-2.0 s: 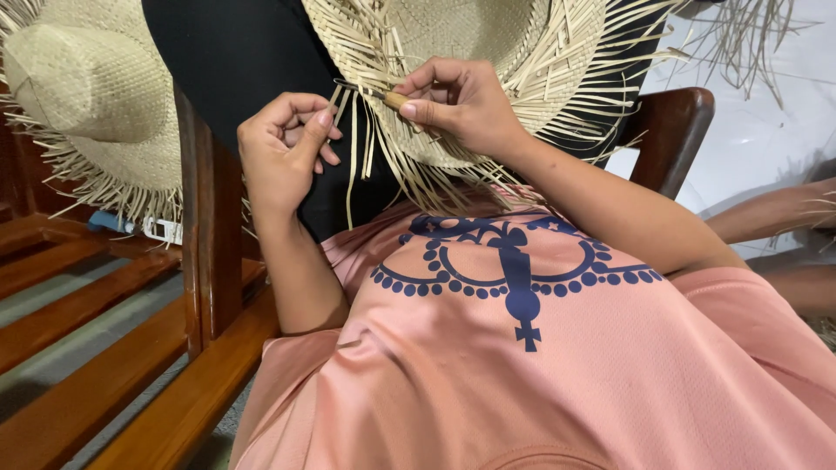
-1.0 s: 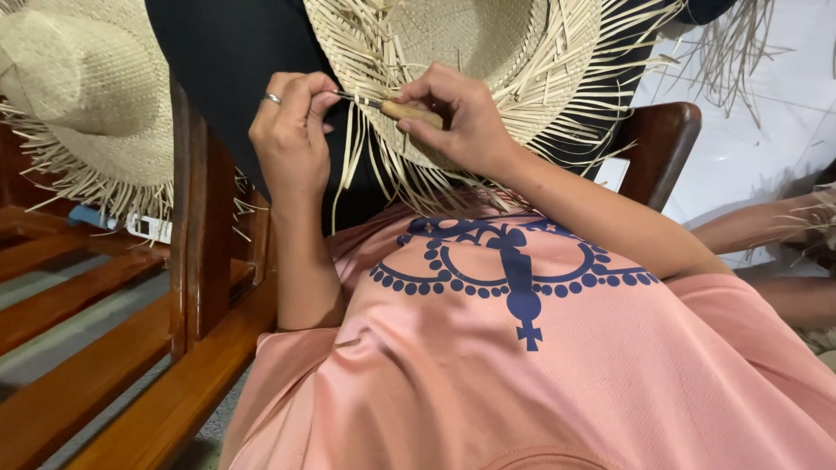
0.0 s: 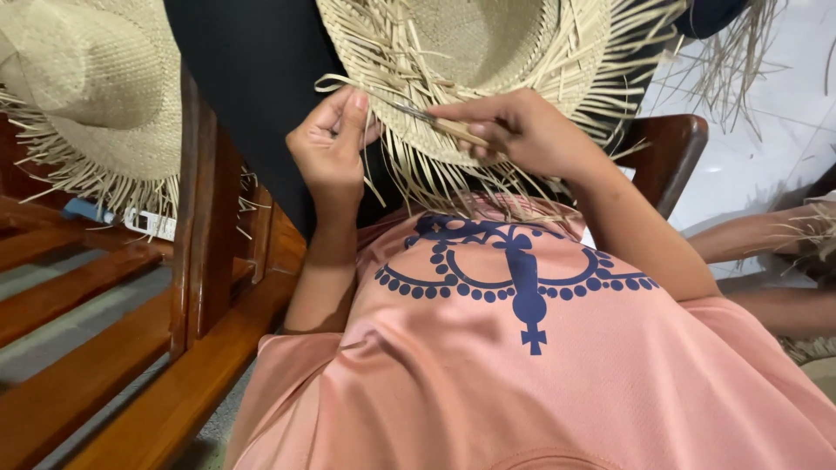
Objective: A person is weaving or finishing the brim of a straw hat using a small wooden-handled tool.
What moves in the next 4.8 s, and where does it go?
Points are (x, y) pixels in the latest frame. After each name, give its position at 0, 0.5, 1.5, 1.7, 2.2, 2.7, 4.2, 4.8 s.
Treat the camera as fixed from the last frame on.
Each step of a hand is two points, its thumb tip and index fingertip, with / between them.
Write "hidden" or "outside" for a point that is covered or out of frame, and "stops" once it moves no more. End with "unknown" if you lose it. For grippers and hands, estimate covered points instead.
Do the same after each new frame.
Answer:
fringed straw hat: (470, 42) (470, 46) (474, 43) (471, 44) (476, 59) (474, 37) (471, 46) (472, 37)
small wooden-handled weaving tool: (441, 124) (511, 134) (502, 113) (523, 60) (484, 95) (434, 105) (414, 116) (416, 114)
left hand: (362, 100)/(360, 85) (358, 98)/(355, 81) (368, 87)/(373, 106) (363, 82)/(371, 103) (358, 85)/(358, 95) (353, 98)/(365, 93) stops
right hand: (474, 133)/(429, 115) (539, 136)/(501, 130) (529, 129)/(504, 121) (515, 85)/(516, 86) (478, 114)/(485, 112) (401, 126)/(411, 125) (436, 131)/(406, 106) (424, 127)/(410, 104)

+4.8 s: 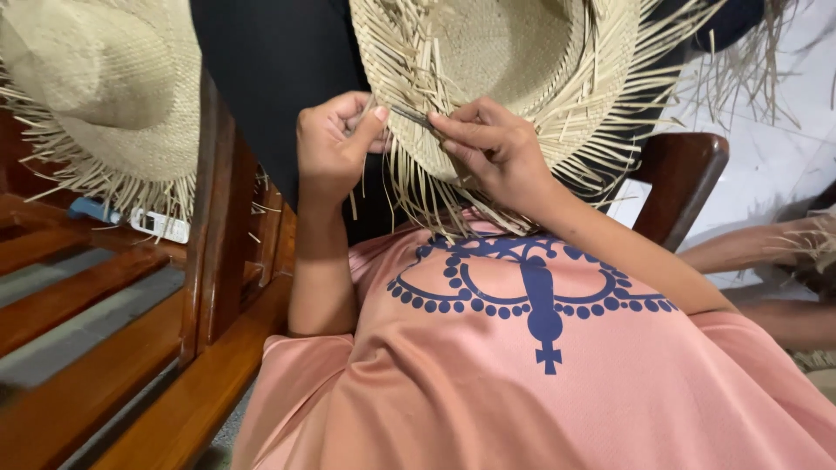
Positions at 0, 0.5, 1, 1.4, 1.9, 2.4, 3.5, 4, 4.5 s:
small wooden-handled weaving tool: (436, 129) (435, 131) (433, 125) (432, 127) (429, 127) (427, 122) (424, 111) stops
left hand: (376, 108)/(386, 111) (374, 110)/(385, 108) (377, 105)/(386, 111) (382, 108)/(388, 118) (382, 110)/(388, 121) (371, 92)/(379, 104) (366, 93)/(381, 90) (359, 132)/(365, 144) (371, 106)/(371, 109)
right hand: (444, 143)/(431, 120) (442, 143)/(433, 119) (443, 142)/(431, 118) (440, 141)/(430, 119) (434, 142)/(420, 116) (434, 135)/(422, 115) (428, 125)/(421, 96) stops

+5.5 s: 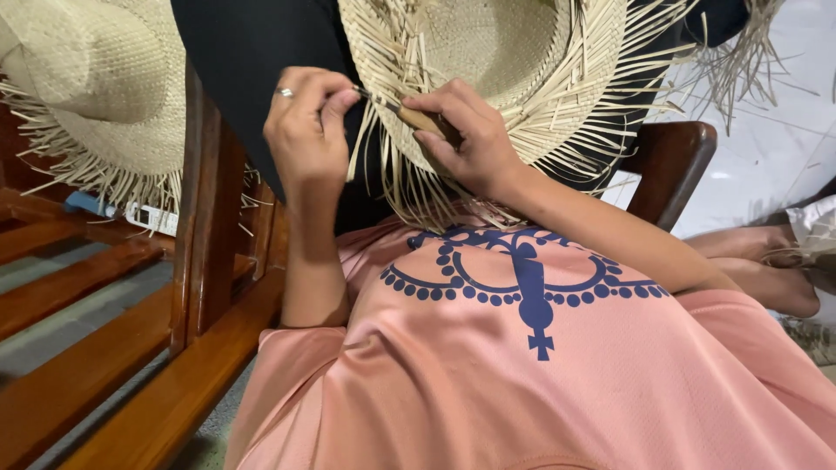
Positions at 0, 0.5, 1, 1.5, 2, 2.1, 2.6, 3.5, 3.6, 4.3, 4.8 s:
fringed straw hat: (486, 50) (481, 51) (477, 52) (482, 54) (480, 57) (480, 59) (469, 84) (471, 80) (471, 78) (461, 76) (467, 84)
small wooden-handled weaving tool: (405, 114) (409, 114) (477, 129) (484, 115) (540, 40) (508, 47) (459, 71) (406, 122) (406, 119) (392, 115) (397, 122)
left hand: (347, 84)/(348, 93) (375, 102)/(383, 111) (365, 100)/(376, 115) (366, 99)/(374, 102) (371, 100)/(384, 117) (370, 100)/(383, 114) (352, 98)/(351, 124) (355, 103)/(359, 116) (356, 102)/(360, 115) (348, 99)/(359, 109) (352, 105)/(358, 118)
right hand: (419, 128)/(411, 100) (428, 130)/(415, 113) (503, 127)/(470, 123) (512, 117)/(477, 108) (510, 38)/(514, 32) (492, 58)/(491, 57) (436, 89)/(436, 74) (438, 148)/(401, 118) (438, 144)/(398, 117) (410, 141)/(386, 111) (411, 148)/(392, 120)

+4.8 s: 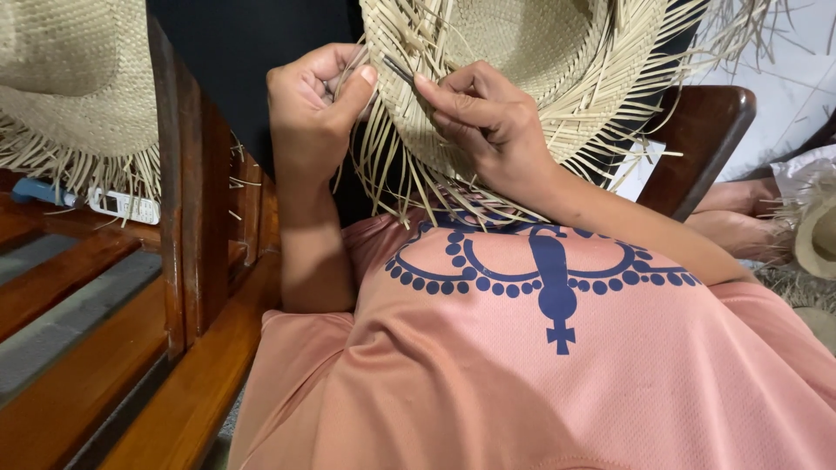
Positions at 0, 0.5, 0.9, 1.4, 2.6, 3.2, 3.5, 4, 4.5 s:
fringed straw hat: (515, 39) (504, 38) (505, 43) (507, 46) (530, 31) stops
small wooden-handled weaving tool: (425, 87) (413, 83) (409, 85) (408, 82) (424, 98) stops
left hand: (372, 66)/(380, 82) (369, 71)/(380, 88) (368, 73)/(384, 47) (361, 57)/(373, 81) (383, 86)/(389, 89) (348, 76)/(376, 70) (368, 76)/(384, 90) (354, 71)/(363, 67) (358, 66)/(366, 61)
right hand: (437, 118)/(421, 86) (424, 108)/(405, 82) (425, 111)/(398, 84) (420, 103)/(403, 82) (423, 122)/(413, 76) (434, 120)/(425, 76) stops

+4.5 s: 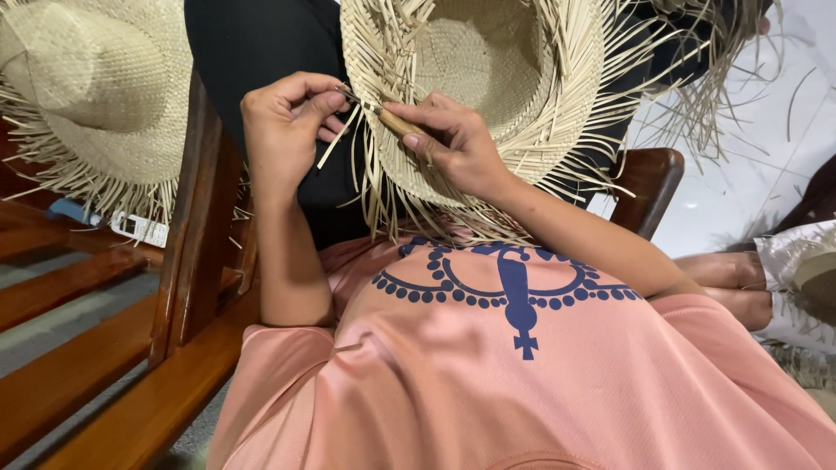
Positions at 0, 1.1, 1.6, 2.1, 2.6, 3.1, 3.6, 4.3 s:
small wooden-handled weaving tool: (388, 117) (379, 127) (421, 166) (410, 133) (383, 119) (388, 114) (394, 116) (396, 118)
left hand: (339, 93)/(345, 90) (357, 120)/(367, 126) (348, 109)/(359, 105) (354, 112)/(368, 118) (356, 114)/(367, 118) (324, 120)/(323, 114) (341, 93)/(342, 91) (343, 91)/(347, 93)
right hand: (402, 138)/(390, 106) (401, 151)/(388, 123) (441, 182)/(419, 151) (441, 163)/(412, 136) (411, 145)/(386, 119) (412, 141)/(399, 109) stops

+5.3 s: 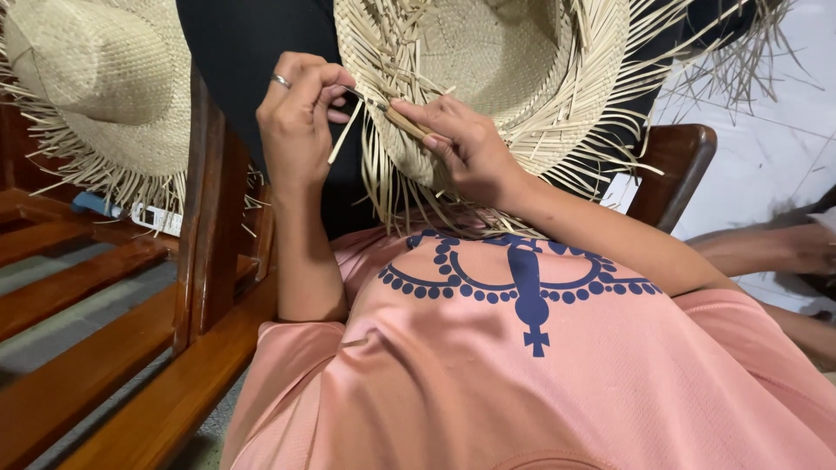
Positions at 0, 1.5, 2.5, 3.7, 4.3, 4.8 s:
fringed straw hat: (483, 55) (473, 64) (468, 85) (455, 111) stops
small wooden-handled weaving tool: (396, 116) (432, 160) (435, 147) (448, 139) (419, 132) (418, 134)
left hand: (323, 81)/(352, 85) (348, 108)/(351, 92) (353, 99)/(354, 137) (353, 103)/(336, 148) (365, 119)/(369, 124) (366, 118)/(365, 139)
right hand: (424, 137)/(398, 104) (453, 180)/(424, 143) (450, 172)/(428, 139) (449, 154)/(437, 132) (439, 145)/(419, 126) (442, 149)/(415, 125)

